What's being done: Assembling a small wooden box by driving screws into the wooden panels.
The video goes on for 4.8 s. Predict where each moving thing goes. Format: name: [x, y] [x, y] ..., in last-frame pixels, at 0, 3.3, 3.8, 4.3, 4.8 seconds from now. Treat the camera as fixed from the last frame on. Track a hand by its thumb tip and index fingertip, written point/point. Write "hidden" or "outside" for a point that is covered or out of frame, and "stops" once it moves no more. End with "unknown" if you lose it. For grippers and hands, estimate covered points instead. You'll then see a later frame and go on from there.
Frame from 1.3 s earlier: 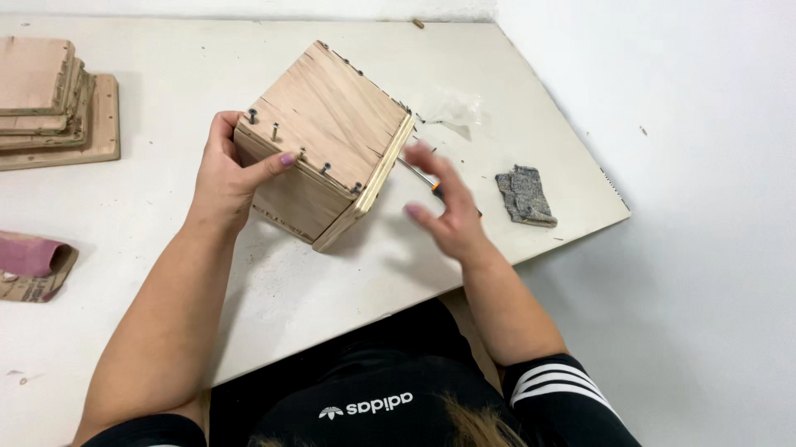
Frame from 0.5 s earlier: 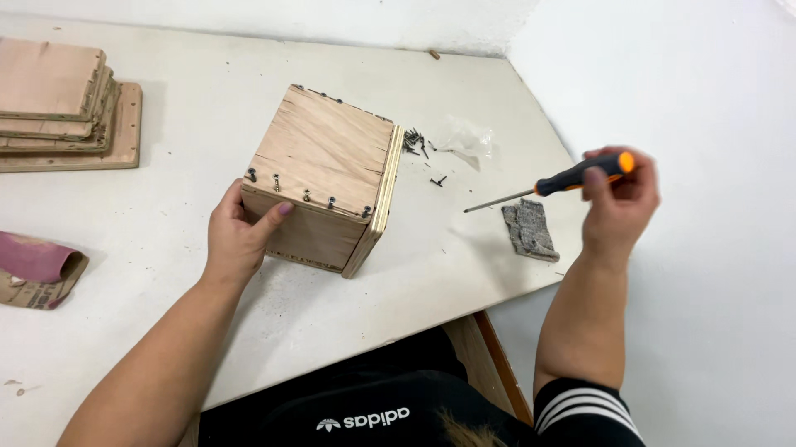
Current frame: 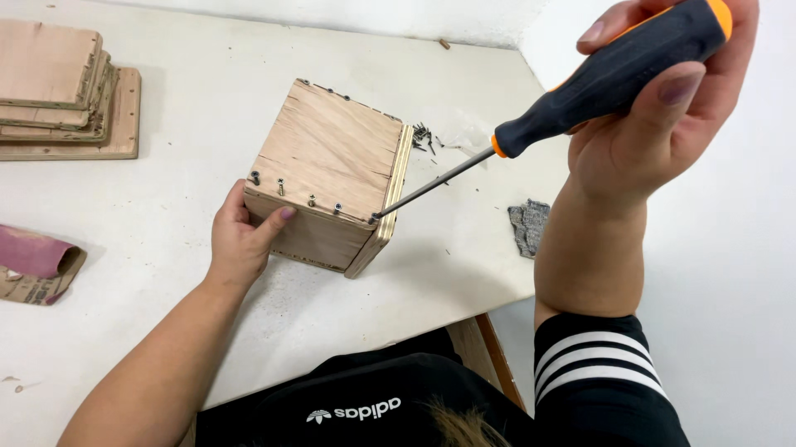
black and orange screwdriver: [547, 119] [506, 115] [485, 111] [479, 89] [489, 101]
right hand: [694, 67]/outside [592, 32]/[592, 36] outside/[581, 35] outside outside/[602, 34]

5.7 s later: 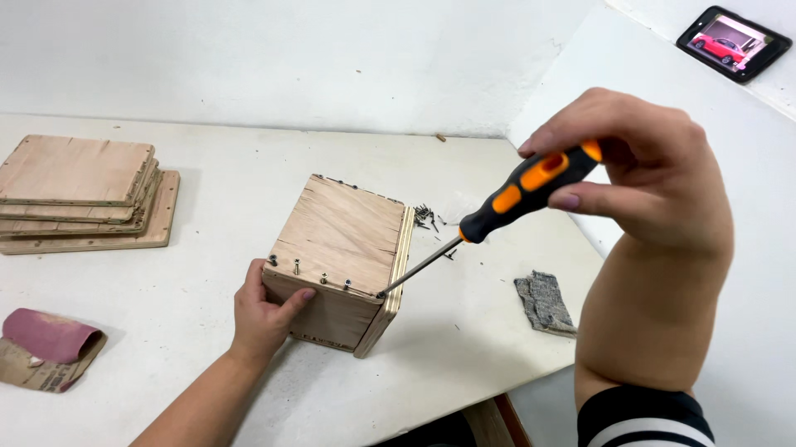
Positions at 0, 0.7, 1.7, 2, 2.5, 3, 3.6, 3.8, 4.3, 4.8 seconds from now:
black and orange screwdriver: [490, 217] [484, 205] [470, 201] [476, 222] [467, 221] [465, 205] [459, 208] [483, 162] [435, 166] [432, 181]
right hand: [547, 190]/[551, 147] [525, 119]/[545, 145] [500, 122]/[542, 138] [518, 218]/[505, 158] [486, 204]/[474, 170] [529, 188]/[526, 117] [454, 203]/[465, 170] [489, 155]/[475, 138] [434, 162]/[426, 144] [395, 200]/[426, 165]

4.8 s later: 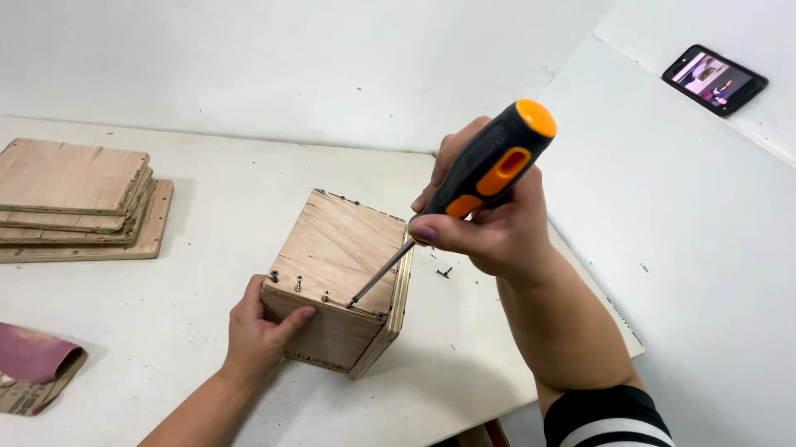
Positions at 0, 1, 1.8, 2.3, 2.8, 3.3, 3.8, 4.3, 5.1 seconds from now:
small plywood box: [337, 281] [339, 280] [339, 280] [339, 280] [343, 280] [360, 284] [360, 289] [356, 297] [358, 298]
black and orange screwdriver: [448, 205] [399, 183] [404, 187] [386, 180] [379, 177] [368, 204] [366, 219] [364, 237] [369, 231]
left hand: [310, 308]/[286, 288] [503, 58]/[504, 114] [503, 34]/[530, 61] [484, 29]/[497, 66] [470, 9]/[459, 83] outside/[472, 36] [481, 22]/[454, 52] [493, 48]/[442, 92] [487, 33]/[483, 86]
right hand: [410, 222]/[442, 189] [370, 202]/[397, 193] [400, 199]/[392, 194] [393, 241]/[388, 226] [406, 290]/[378, 268] [409, 289]/[379, 271] [408, 291]/[379, 272] [405, 288]/[378, 272] [524, 262]/[588, 166]

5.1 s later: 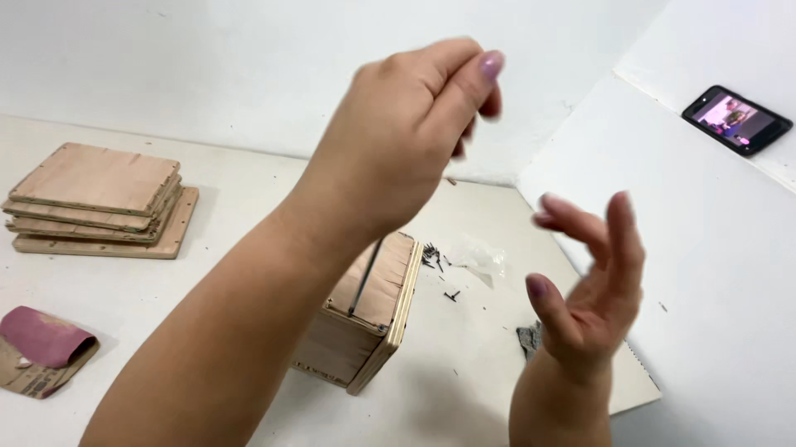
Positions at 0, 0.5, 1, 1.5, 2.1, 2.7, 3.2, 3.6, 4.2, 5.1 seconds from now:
small plywood box: [361, 317] [359, 313] [363, 309] [363, 314] [363, 322] [349, 308] [351, 303] [355, 300] [348, 340] [360, 309]
black and orange screwdriver: [376, 252] [377, 254] [368, 250] [410, 116] [427, 114] [374, 223] [374, 214] [365, 233] [383, 191] [393, 130]
left hand: [496, 75]/[492, 122] [502, 106]/[500, 147] [487, 72]/[458, 129] [482, 87]/[452, 127] [475, 89]/[443, 130] [476, 120]/[407, 165] [468, 109]/[422, 150] [431, 72]/[416, 106] [442, 181]/[405, 216] [457, 102]/[434, 136]
right hand: [531, 293]/[598, 201] [409, 311]/[382, 290] [412, 314]/[383, 293] [411, 312]/[382, 292] [413, 314]/[382, 294] [413, 316]/[382, 296] [414, 317]/[382, 296] [415, 316]/[384, 296] [412, 320]/[387, 313] [413, 319]/[382, 298]

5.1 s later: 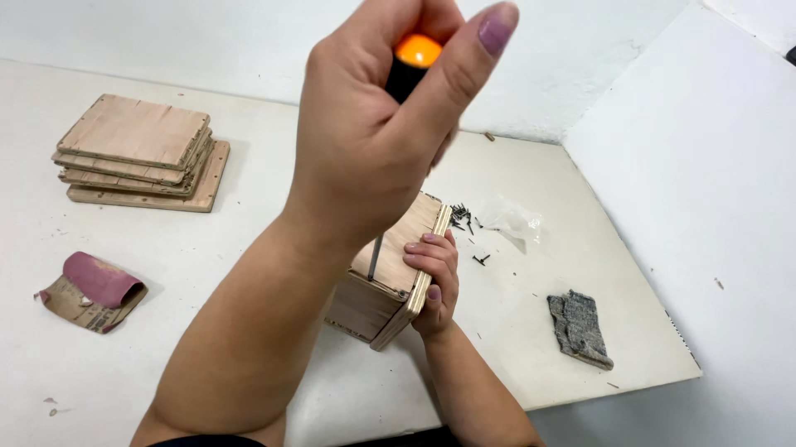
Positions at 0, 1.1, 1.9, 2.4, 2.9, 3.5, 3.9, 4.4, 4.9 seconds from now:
small plywood box: [382, 273] [371, 278] [383, 275] [381, 272] [383, 276] [380, 267] [380, 267] [372, 272] [363, 265]
black and orange screwdriver: [408, 75] [395, 201] [436, 71] [445, 58] [443, 44] [393, 173] [435, 94] [456, 45] [410, 168]
left hand: [493, 33]/[462, 83] [517, 123]/[430, 186] [525, 26]/[464, 88] [531, 27]/[472, 74] [525, 15]/[471, 68] [492, 75]/[436, 122] [513, 66]/[462, 88] [514, 45]/[485, 59] [512, 40]/[483, 95]
right hand: [437, 286]/[406, 262] [433, 287]/[404, 262] [434, 284]/[405, 261] [435, 286]/[404, 261] [434, 287]/[405, 261] [555, 240]/[592, 175] [477, 286]/[471, 264] [381, 312]/[396, 261] [381, 310]/[399, 263]

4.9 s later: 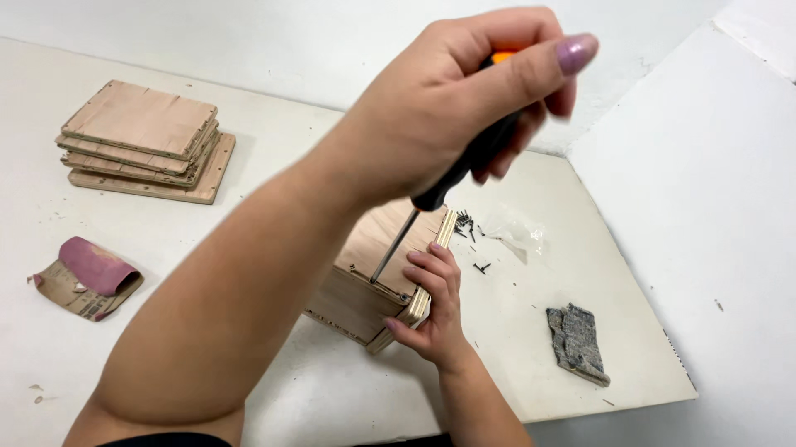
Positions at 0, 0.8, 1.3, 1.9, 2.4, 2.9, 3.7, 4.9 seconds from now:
black and orange screwdriver: [444, 180] [403, 161] [364, 151] [375, 191] [359, 160] [388, 212] [391, 236] [381, 205]
left hand: [571, 55]/[525, 110] [572, 54]/[470, 96] outside/[389, 72] [501, 86]/[442, 123] outside/[360, 82] [556, 60]/[548, 113] [605, 5]/[522, 115] [532, 106]/[431, 186]

